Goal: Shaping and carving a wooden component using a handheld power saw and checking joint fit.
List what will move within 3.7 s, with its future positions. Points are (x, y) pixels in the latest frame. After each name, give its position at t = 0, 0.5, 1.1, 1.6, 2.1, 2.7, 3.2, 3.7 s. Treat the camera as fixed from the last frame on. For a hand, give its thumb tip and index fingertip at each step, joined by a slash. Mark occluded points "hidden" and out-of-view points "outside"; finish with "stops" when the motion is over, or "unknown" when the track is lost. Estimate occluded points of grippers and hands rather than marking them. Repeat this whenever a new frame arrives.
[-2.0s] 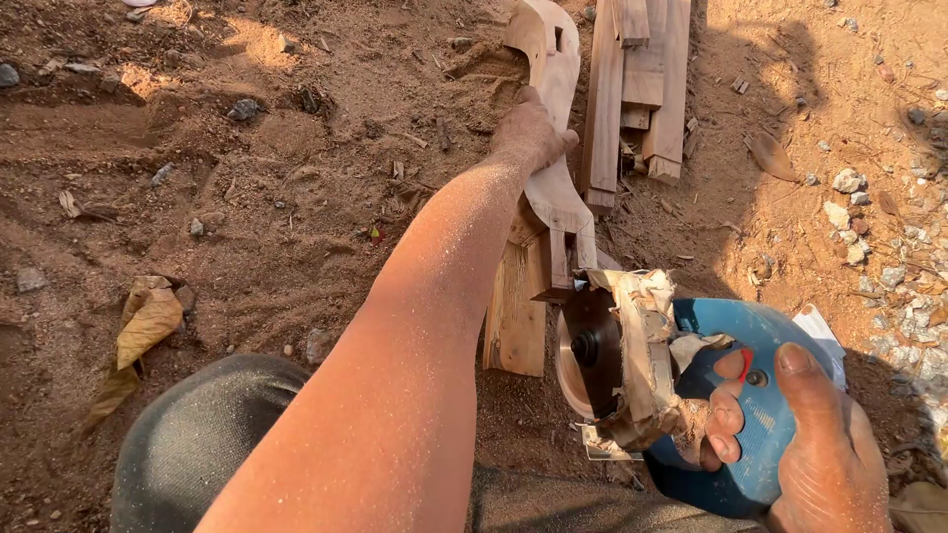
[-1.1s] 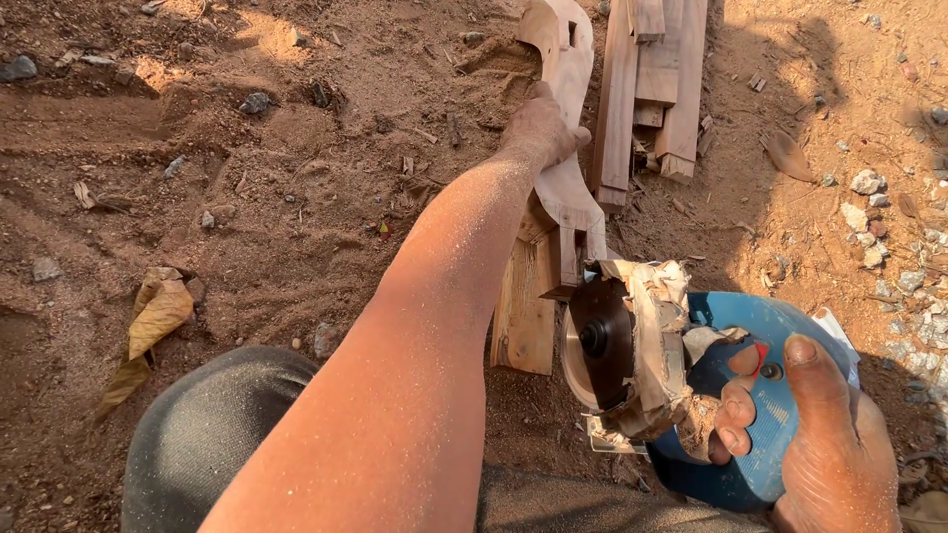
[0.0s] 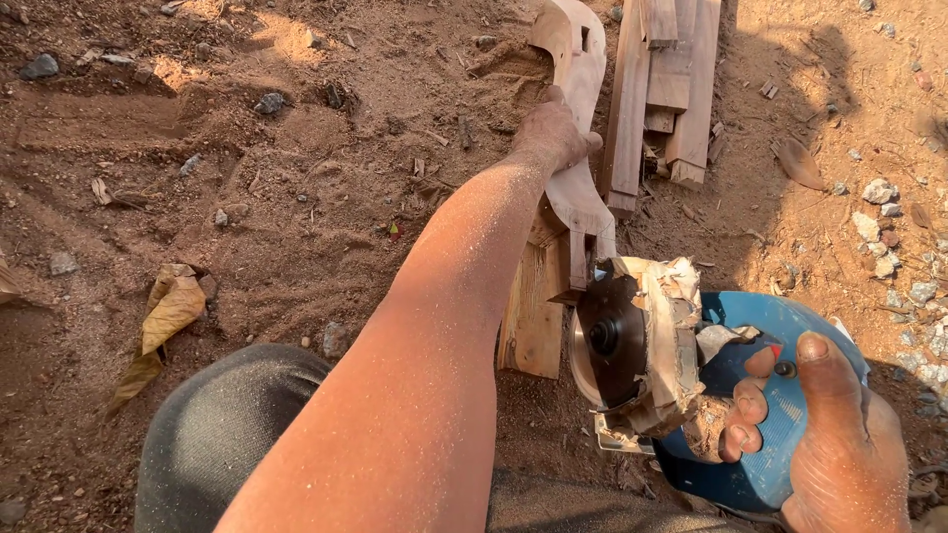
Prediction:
blue handheld circular saw: (711, 373) (711, 368) (709, 359) (705, 349) (702, 340) (701, 331) (699, 321) (690, 316)
right hand: (814, 333)/(762, 363) (809, 325)/(760, 360) (803, 316)/(757, 348) (800, 305)/(754, 337) (797, 296)/(747, 327) (792, 290)/(746, 321) (786, 278)/(747, 308) (779, 272)/(740, 304)

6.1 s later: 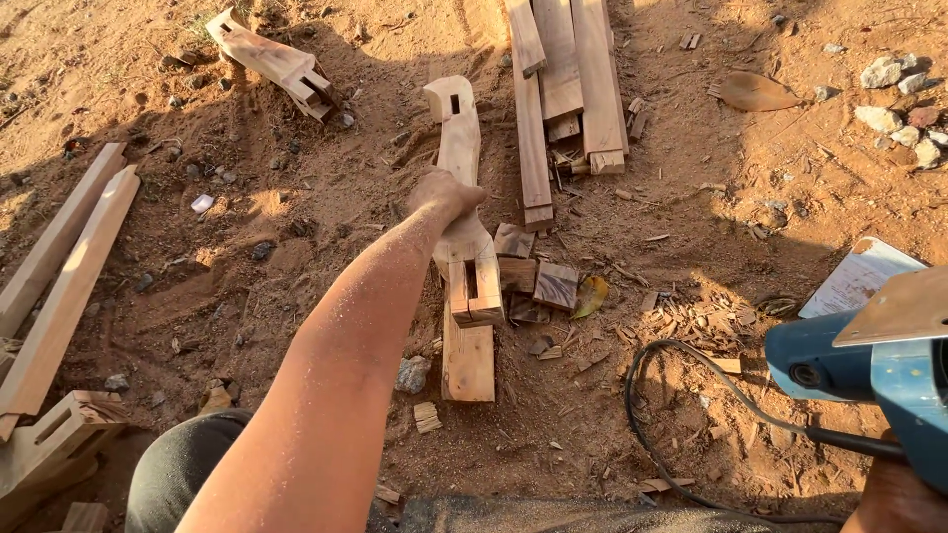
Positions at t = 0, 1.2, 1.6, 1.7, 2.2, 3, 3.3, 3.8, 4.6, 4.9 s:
blue handheld circular saw: hidden (873, 341) (780, 349) (754, 355) (585, 395) (525, 386) (522, 385) (515, 381) (517, 373) (516, 370)
curved wooden leg with notched end: (461, 200) (379, 270) (363, 294) (368, 291) (386, 292) stops
left hand: (487, 197)/(424, 174) (386, 258)/(368, 297) (448, 322)/(399, 225) (439, 338)/(415, 237) (454, 335)/(433, 260) (459, 332)/(441, 252) (459, 331)/(442, 254) (459, 332)/(441, 254) (463, 329)/(447, 252) (459, 331)/(440, 255)

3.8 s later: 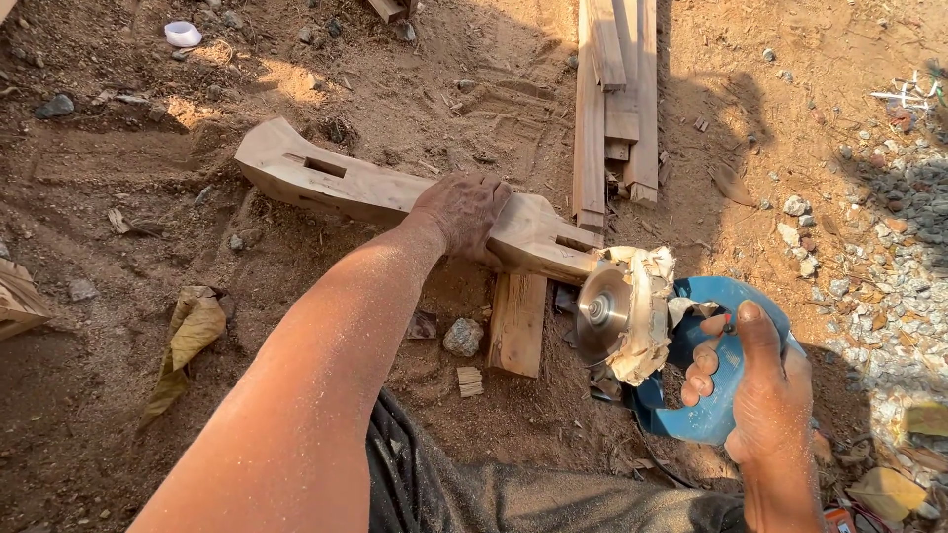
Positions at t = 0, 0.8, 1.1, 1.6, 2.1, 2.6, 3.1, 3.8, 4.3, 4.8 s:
blue handheld circular saw: (681, 341) (679, 334) (678, 331) (677, 326) (675, 324) (674, 316) (676, 309) (675, 310) (765, 355) (843, 354)
curved wooden leg with notched end: (419, 203) (421, 204) (420, 204) (421, 201) (416, 203) (416, 201) (415, 200) (415, 199) (415, 202) (379, 194)
left hand: (504, 278)/(494, 190) (498, 275)/(495, 191) (502, 277)/(492, 191) (501, 273)/(492, 192) (498, 273)/(492, 187) (495, 272)/(490, 191) (497, 270)/(492, 188) (495, 272)/(491, 187) (484, 240)/(490, 194) (450, 228)/(468, 187)
right hand: (751, 303)/(712, 325) (742, 300)/(714, 324) (742, 298)/(711, 322) (743, 294)/(711, 320) (740, 289)/(711, 314) (736, 283)/(709, 307) (737, 277)/(710, 302) (735, 279)/(708, 302) (879, 354)/(839, 373) (931, 418)/(925, 420)

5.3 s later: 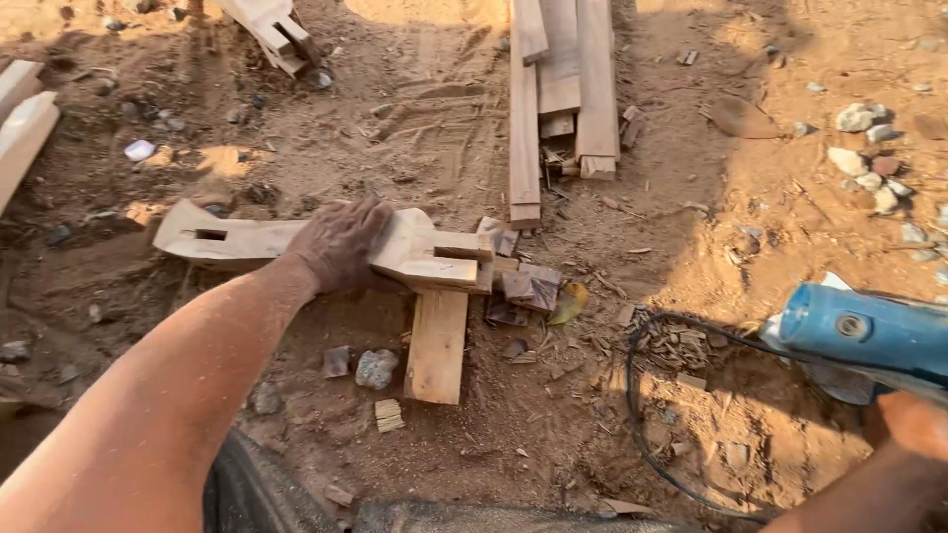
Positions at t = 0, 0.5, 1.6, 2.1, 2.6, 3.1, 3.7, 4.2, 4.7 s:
blue handheld circular saw: (867, 341) hidden hidden (813, 382) stops
curved wooden leg with notched end: (323, 247) (315, 231) outside (125, 394) (171, 275) (145, 283) (187, 270) (299, 228) (391, 183)
left hand: (398, 292)/(385, 208) (402, 296)/(390, 183) outside (154, 419)/(211, 250) (157, 208)/(246, 198) (229, 189)/(285, 198) (263, 216)/(246, 161) (336, 239)/(264, 170) (291, 179)/(227, 141)

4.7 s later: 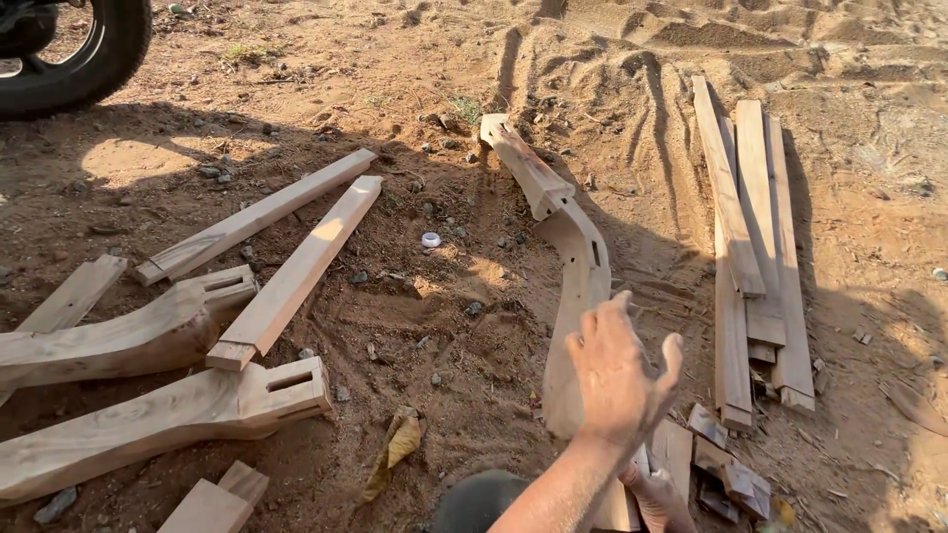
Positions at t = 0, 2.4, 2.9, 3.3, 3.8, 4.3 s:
curved wooden leg with notched end: (581, 333) (490, 178) stops
curved wooden leg with mortise slots: (148, 422) (142, 429) (122, 305) (566, 380) (553, 393) (552, 397)
left hand: (673, 341)/(625, 294) (218, 397)/(199, 366) (160, 382)/(38, 321) (572, 357)/(590, 329) (560, 415)/(580, 372) (619, 486)/(641, 393)

